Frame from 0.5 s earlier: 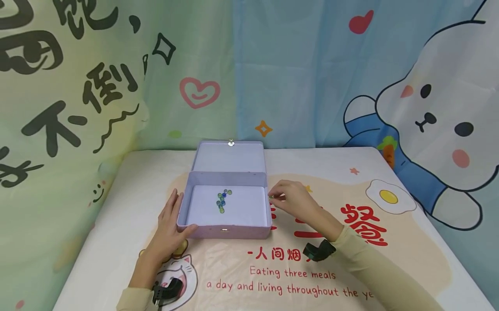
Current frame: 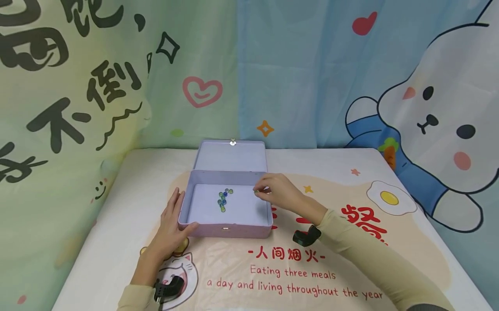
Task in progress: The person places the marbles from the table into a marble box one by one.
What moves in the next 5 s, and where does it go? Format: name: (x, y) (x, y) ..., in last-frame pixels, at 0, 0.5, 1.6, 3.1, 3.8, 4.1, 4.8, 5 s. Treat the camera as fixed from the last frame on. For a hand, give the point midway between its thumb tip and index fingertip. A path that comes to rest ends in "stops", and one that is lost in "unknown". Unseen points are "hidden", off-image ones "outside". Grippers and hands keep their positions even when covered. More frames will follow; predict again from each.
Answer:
green glass marble: (256, 191) (244, 186) (229, 186) (231, 191) stops
right hand: (261, 193) (250, 189) (235, 185) (240, 191) (243, 185) (258, 181) (298, 193) (301, 201)

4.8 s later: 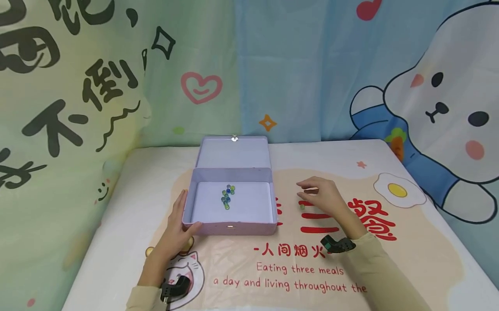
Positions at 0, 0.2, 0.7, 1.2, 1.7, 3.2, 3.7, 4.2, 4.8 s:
green glass marble: (302, 207) (302, 207) (302, 207) (302, 207) (302, 206) (291, 204) (279, 202) (260, 197) (246, 188)
right hand: (302, 188) (306, 196) (305, 203) (305, 205) (304, 206) (293, 203) (285, 201) (265, 197) (251, 188)

